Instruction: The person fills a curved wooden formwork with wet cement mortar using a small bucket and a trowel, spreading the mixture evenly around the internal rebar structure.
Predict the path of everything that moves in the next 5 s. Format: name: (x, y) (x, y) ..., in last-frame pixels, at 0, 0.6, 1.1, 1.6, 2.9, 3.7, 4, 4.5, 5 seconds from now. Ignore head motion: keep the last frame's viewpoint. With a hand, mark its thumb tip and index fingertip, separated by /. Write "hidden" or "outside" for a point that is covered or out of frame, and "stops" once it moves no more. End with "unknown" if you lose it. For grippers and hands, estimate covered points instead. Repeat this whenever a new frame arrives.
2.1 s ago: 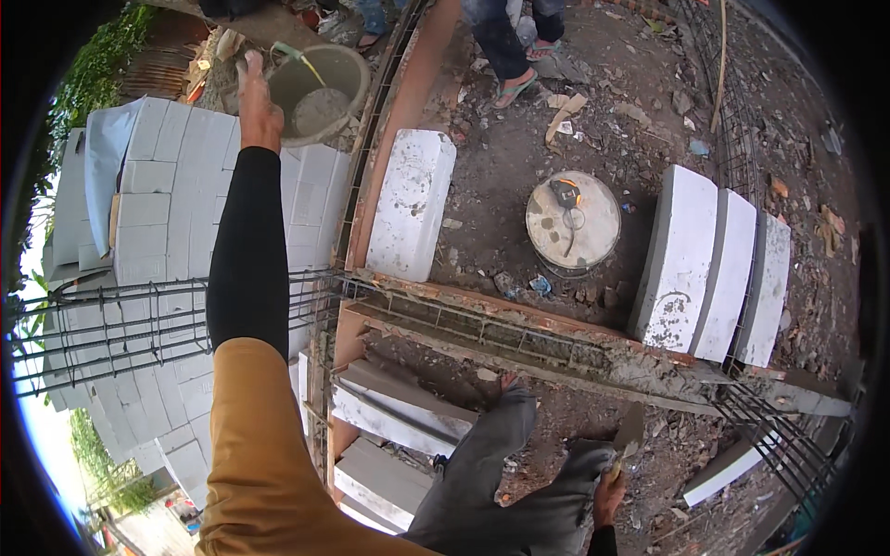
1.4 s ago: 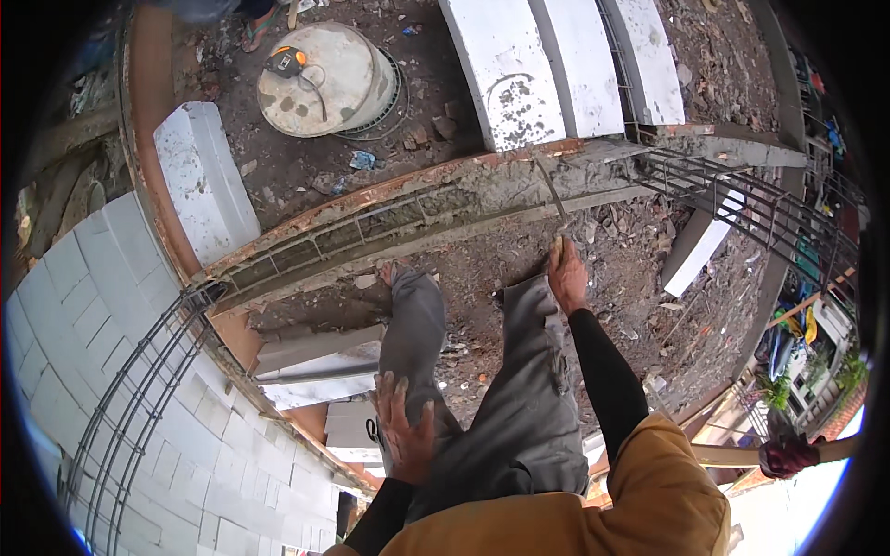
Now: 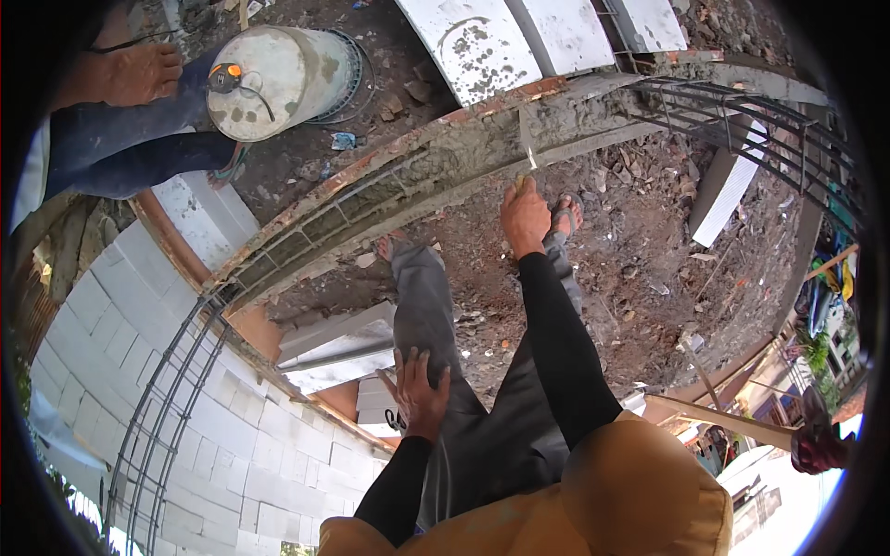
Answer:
pointed trowel with wooden handle: (528, 150) (537, 162) (604, 136) (629, 139) (696, 131) hidden hidden hidden (654, 142)
left hand: (445, 371)/(425, 354) (450, 367)/(431, 349) (452, 366)/(433, 349) (457, 364)/(438, 347) (487, 363)/(470, 344) unknown
right hand: (501, 194)/(518, 190) (543, 196)/(551, 191) (602, 176)/(611, 164) (627, 176)/(633, 169) (699, 143)/(704, 141) (711, 138)/(710, 129) (709, 136)/(708, 124) (708, 143)/(710, 135) (680, 154)/(671, 161)

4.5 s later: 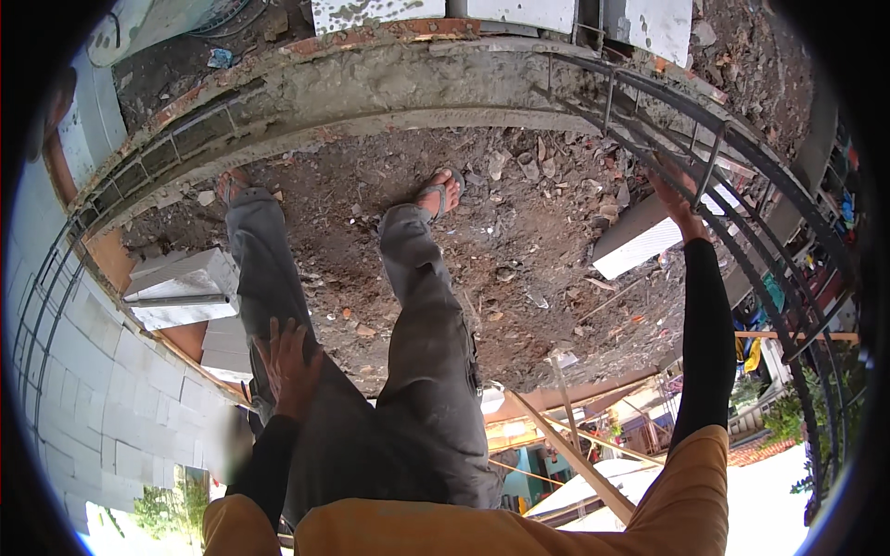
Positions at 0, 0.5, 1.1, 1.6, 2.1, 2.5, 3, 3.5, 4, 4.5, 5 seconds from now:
pointed trowel with wooden handle: hidden (574, 145) (585, 145) (543, 119) (515, 84) (409, 107) (418, 110) (355, 106) (409, 90) (459, 117) (312, 115)
left hand: (311, 356)/(297, 332) (300, 357)/(284, 332) (289, 359)/(271, 335) (292, 358)/(275, 335) (274, 358)/(256, 334) (266, 359)/(249, 335) (258, 362)/(239, 338) (257, 364)/(239, 343) (259, 360)/(243, 339) (259, 362)/(241, 340) (267, 357)/(249, 334)
right hand: (648, 174)/(654, 168) (604, 172)/(587, 175) (586, 191)/(593, 178) (551, 184)/(558, 154) (487, 138)/(511, 123) (366, 147)/(399, 133) (378, 159)/(400, 156) (318, 164)/(349, 152) (377, 134)/(399, 132) (444, 169)/(459, 160) (328, 159)/(335, 154)

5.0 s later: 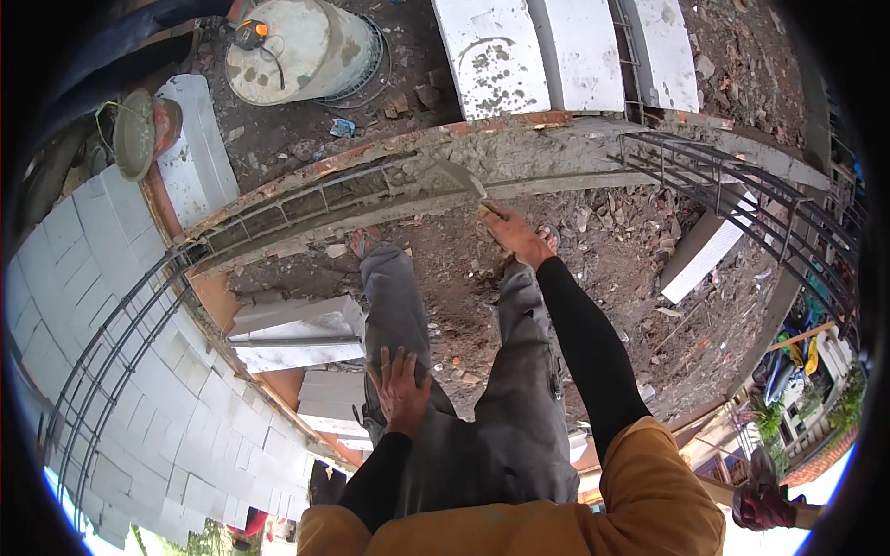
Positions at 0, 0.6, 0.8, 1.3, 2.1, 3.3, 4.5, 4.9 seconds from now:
pointed trowel with wooden handle: (466, 182) (466, 168) (453, 145) (358, 186) (424, 209) (547, 284) (621, 316) (631, 290)
long gray rod: (295, 341) (295, 341) (295, 341) (295, 341) (295, 341) (310, 348) (298, 102) outside
left hand: (428, 374)/(414, 354) (425, 375)/(410, 354) (424, 379)/(407, 360) (428, 378)/(414, 360) (422, 374)/(408, 357) (318, 340)/(331, 351) (295, 217)/(276, 211) (385, 11)/(374, 3)
right hand: (485, 215)/(483, 212) (482, 201)/(493, 192) (467, 193)/(477, 180) (439, 194)/(438, 180) (496, 231)/(505, 212) (593, 325)/(602, 319) (592, 358)/(599, 352) (601, 361)/(607, 353)

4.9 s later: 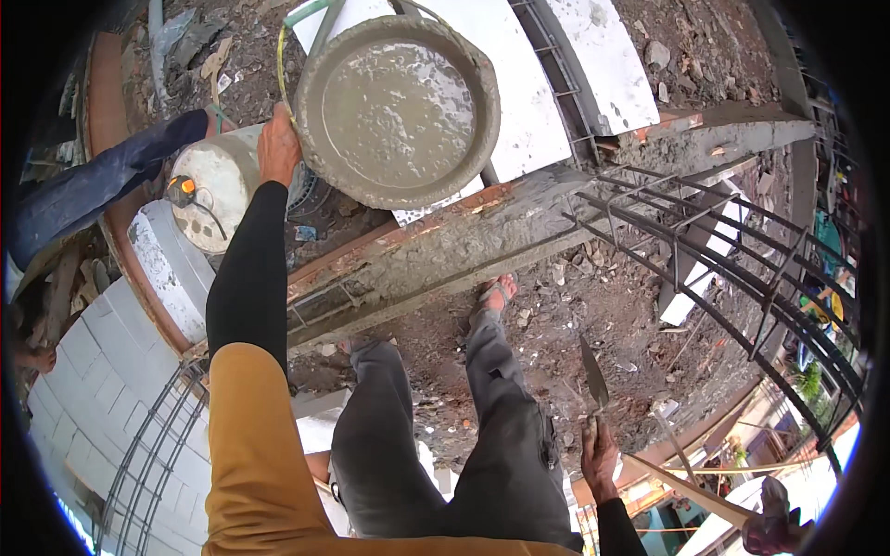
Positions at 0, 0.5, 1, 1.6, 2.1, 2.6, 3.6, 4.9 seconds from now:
pointed trowel with wooden handle: (595, 379) (550, 309) (546, 346) (572, 369) (526, 277) (425, 129) (423, 140) (423, 140)
long gray rod: (323, 35) hidden hidden (331, 119) stops
orange bucket with yellow-green handle: (396, 111) (396, 111) (413, 113) (390, 116) (375, 346) (376, 409) (392, 351) (366, 348)
left hand: (297, 126)/(286, 119) (302, 126)/(302, 122) (430, 50)/(387, 27) (461, 175)/(403, 134) (390, 457)/(374, 457) (411, 498)/(402, 503) (373, 403)/(381, 407) (303, 340)/(294, 329)
right hand: (587, 431)/(595, 419) (547, 382)/(560, 363) (542, 404)/(552, 389) (562, 419)/(574, 405) (526, 341)/(542, 321) (445, 189)/(469, 172) (430, 396)/(433, 390) (341, 322)/(345, 322)

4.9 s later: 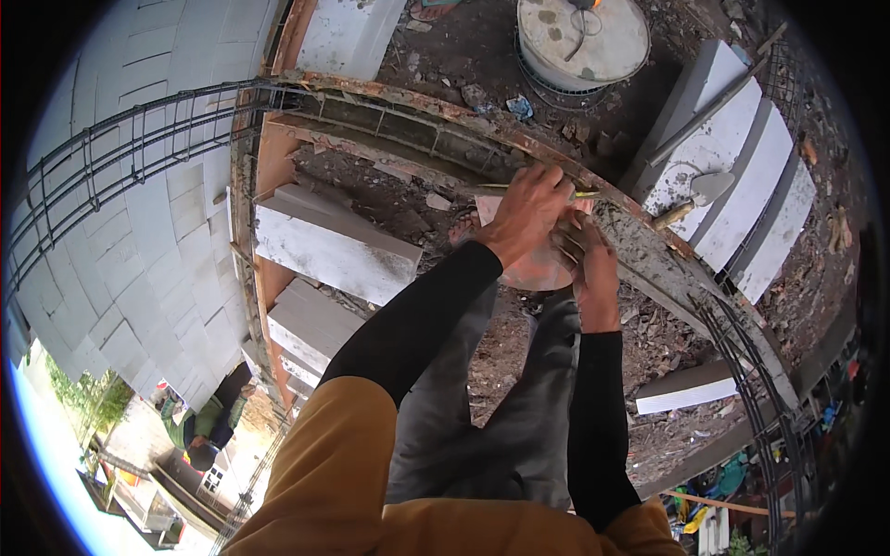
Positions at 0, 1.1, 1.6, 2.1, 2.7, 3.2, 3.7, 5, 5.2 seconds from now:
orange bucket with yellow-green handle: (534, 243) (450, 154) (575, 202) (673, 241) (810, 283) (792, 248) hidden hidden hidden
gray bucket with wire handle: hidden hidden hidden hidden (818, 192) (818, 192) (818, 192) (820, 221) (834, 259)
left hand: (562, 200)/(563, 184) (434, 72)/(419, 63) (542, 133)/(524, 123) (646, 191)/(630, 190) (813, 302)/(798, 275) (831, 201)/(806, 178) unknown
right hand: (595, 222)/(582, 221) (514, 210)/(486, 193) (644, 260)/(622, 248) (667, 306)/(640, 294) (626, 417)/(616, 409) (625, 409)/(621, 403) (615, 420)/(617, 417) (583, 463)/(584, 460) (604, 449)/(603, 444)

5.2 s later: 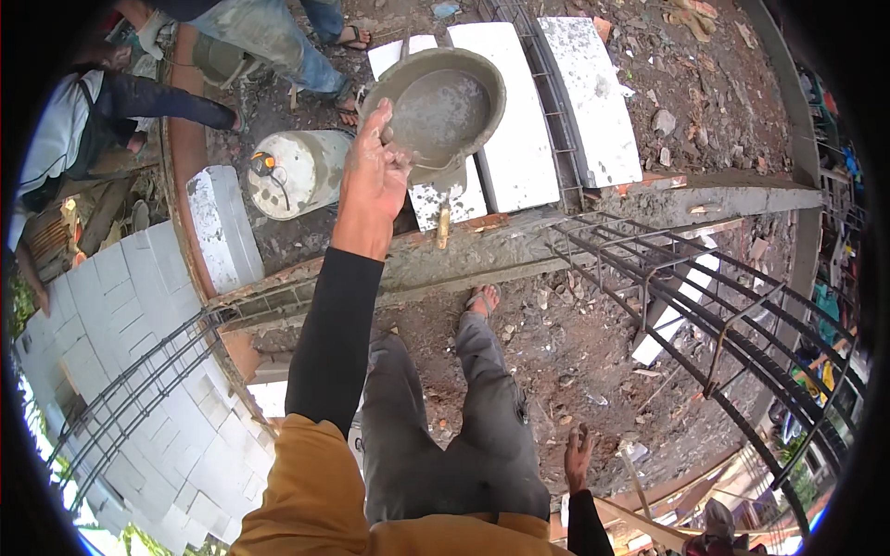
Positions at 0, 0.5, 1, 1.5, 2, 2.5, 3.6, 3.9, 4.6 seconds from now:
gray bucket with wire handle: (434, 110) (395, 337) (346, 352) (313, 338) (291, 324) (266, 321) (351, 305) (278, 256) (201, 91)
left hand: (387, 103)/(386, 115) (380, 382)/(382, 393) (352, 408)/(346, 404) (304, 357)/(297, 358) (261, 312)/(256, 314) (229, 296)/(222, 295) (279, 305)/(295, 325) (234, 278)/(247, 288) (164, 96)/(174, 96)
right hand: (574, 434)/(580, 427) (491, 337)/(482, 337) (408, 355)/(400, 348) (341, 354)/(360, 339) (323, 334)/(334, 336) (301, 332)/(297, 333) (518, 329)/(518, 330) (578, 391)/(582, 387) (567, 428)/(576, 416)

